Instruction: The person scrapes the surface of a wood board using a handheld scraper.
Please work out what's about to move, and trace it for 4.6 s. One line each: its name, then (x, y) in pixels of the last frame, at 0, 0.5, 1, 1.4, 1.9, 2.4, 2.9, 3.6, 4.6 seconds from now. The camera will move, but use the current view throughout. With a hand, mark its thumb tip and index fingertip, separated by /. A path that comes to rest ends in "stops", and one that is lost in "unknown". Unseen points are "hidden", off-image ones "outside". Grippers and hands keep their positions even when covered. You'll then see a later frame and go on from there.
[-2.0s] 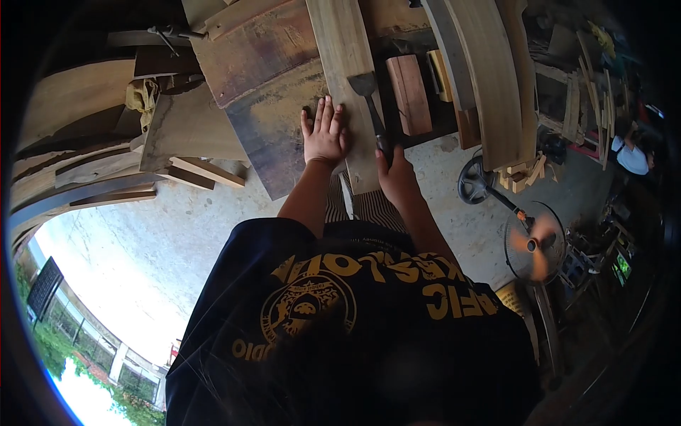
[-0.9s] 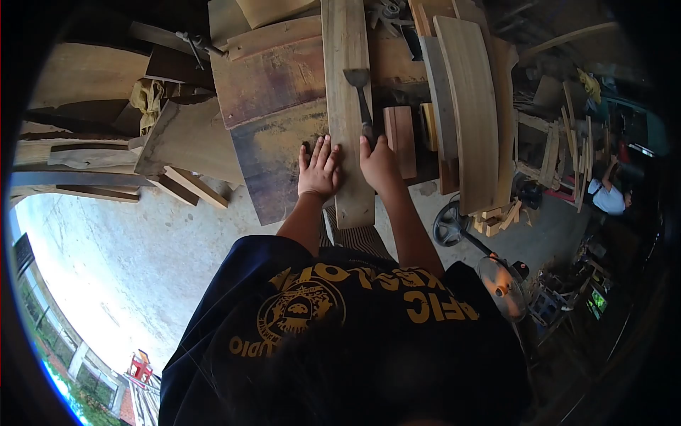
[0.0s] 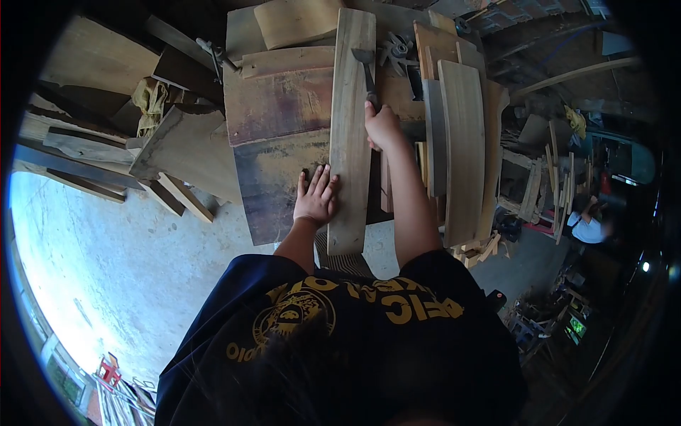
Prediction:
wide-bladed metal scraper with dark handle: (368, 78) (367, 75) (368, 61) (351, 166) (352, 71) (355, 37) (357, 87) (367, 180) (362, 203)
right hand: (365, 103)/(374, 116) (364, 100)/(371, 114) (365, 81)/(373, 99) (350, 198)/(361, 199) (349, 95)/(361, 108) (350, 56)/(355, 76) (354, 114)/(365, 124) (363, 210)/(369, 208) (356, 232)/(366, 238)

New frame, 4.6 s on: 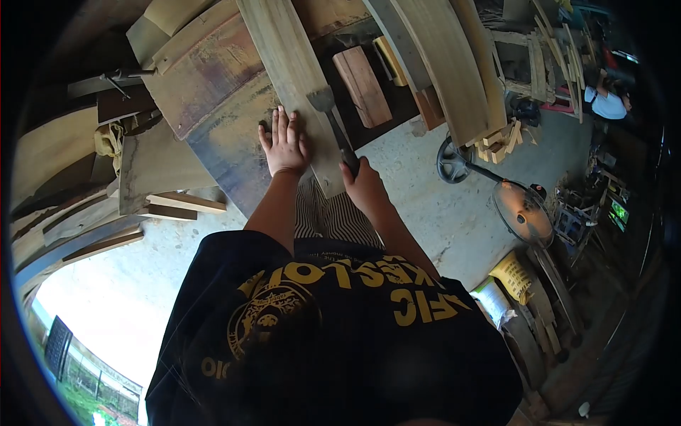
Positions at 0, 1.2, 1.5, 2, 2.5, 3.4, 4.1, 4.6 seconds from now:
wide-bladed metal scraper with dark handle: (336, 130) (358, 197) (354, 181) (364, 196) (360, 184) (337, 170) (336, 173) (327, 161)
left hand: (302, 135)/(294, 110) (327, 186)/(299, 150) unknown
right hand: (341, 163)/(358, 165) (366, 224)/(377, 221) (362, 212)/(375, 209) (371, 222)/(383, 219) (369, 213)/(381, 211) (349, 206)/(361, 205) (344, 207)/(358, 206) (335, 197)/(349, 195)

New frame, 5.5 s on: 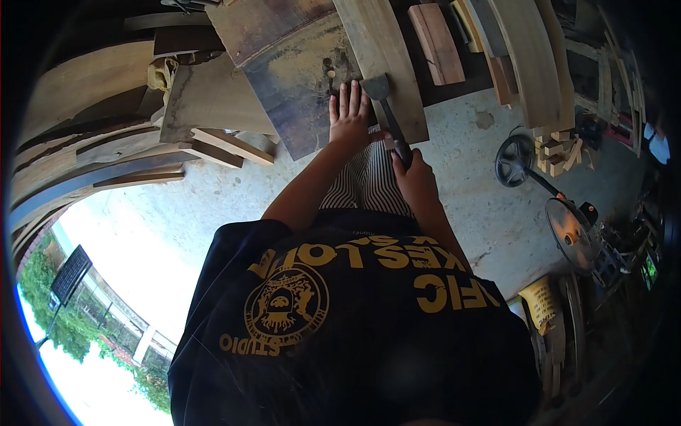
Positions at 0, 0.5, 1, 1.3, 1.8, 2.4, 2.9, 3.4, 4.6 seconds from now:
wide-bladed metal scraper with dark handle: (390, 119) (394, 139) (394, 132) (392, 135) (380, 100) (377, 72) (379, 82) (373, 58) outside
right hand: (395, 157)/(410, 161) (394, 173)/(410, 174) (397, 169)/(411, 174) (396, 172)/(410, 175) (381, 140)/(398, 143) (377, 109)/(396, 112) (380, 116)/(399, 124) (376, 100)/(395, 108) outside

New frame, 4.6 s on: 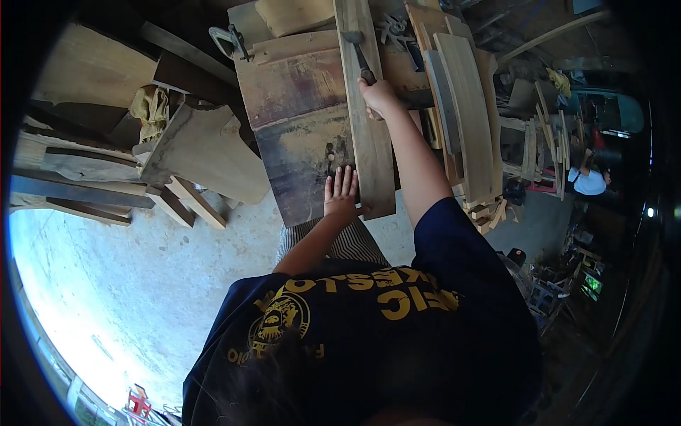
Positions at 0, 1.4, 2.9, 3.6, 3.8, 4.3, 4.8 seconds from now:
wide-bladed metal scraper with dark handle: (361, 59) (418, 171) (339, 130) (336, 134) (336, 134) (385, 151) (383, 159)
right hand: (357, 79)/(365, 97) (420, 203)/(423, 200) (355, 163)/(364, 135) (357, 161)/(364, 136) (358, 162)/(364, 137) (381, 191)/(392, 179) (384, 195)/(391, 173)

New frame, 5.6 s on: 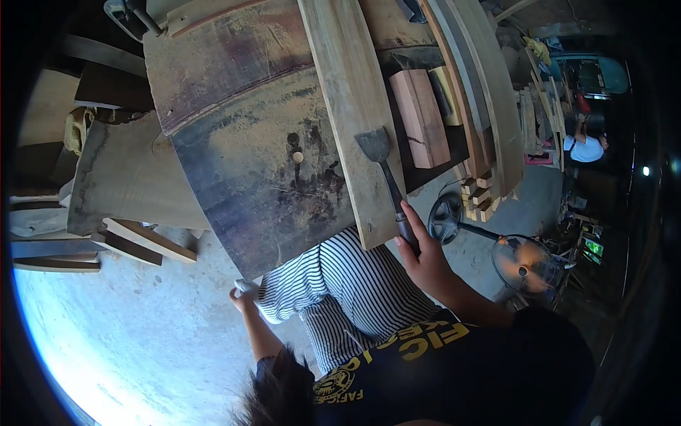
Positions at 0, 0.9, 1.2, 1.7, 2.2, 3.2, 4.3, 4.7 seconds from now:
wide-bladed metal scraper with dark handle: (392, 185) (401, 186) (406, 192) (406, 191) (405, 186) (422, 232) (413, 208) (415, 223)
left hand: (237, 287)/(240, 287) (260, 299)/(260, 282) (267, 328)/(268, 318) (284, 341)/(287, 331) (293, 348)/(294, 339) (333, 194)/(315, 163) unknown
right hand: (399, 241)/(404, 204) (413, 239)/(416, 201) (415, 237)/(417, 199) (418, 232)/(418, 195) (421, 231)/(420, 192) (430, 274)/(434, 240) (425, 257)/(429, 221) (427, 267)/(429, 233)

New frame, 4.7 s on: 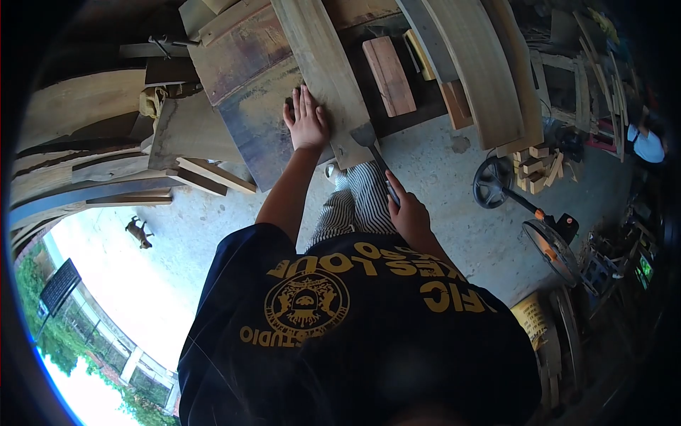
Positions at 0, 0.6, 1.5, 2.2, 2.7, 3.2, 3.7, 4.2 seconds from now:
wide-bladed metal scraper with dark handle: (380, 161) (379, 167) (366, 148) (367, 157) (372, 169) (362, 144) stops
right hand: (391, 200)/(391, 170) (388, 207)/(389, 179) (377, 191)/(377, 161) (378, 197)/(377, 168) (383, 212)/(381, 183) (375, 186)/(373, 154) stops

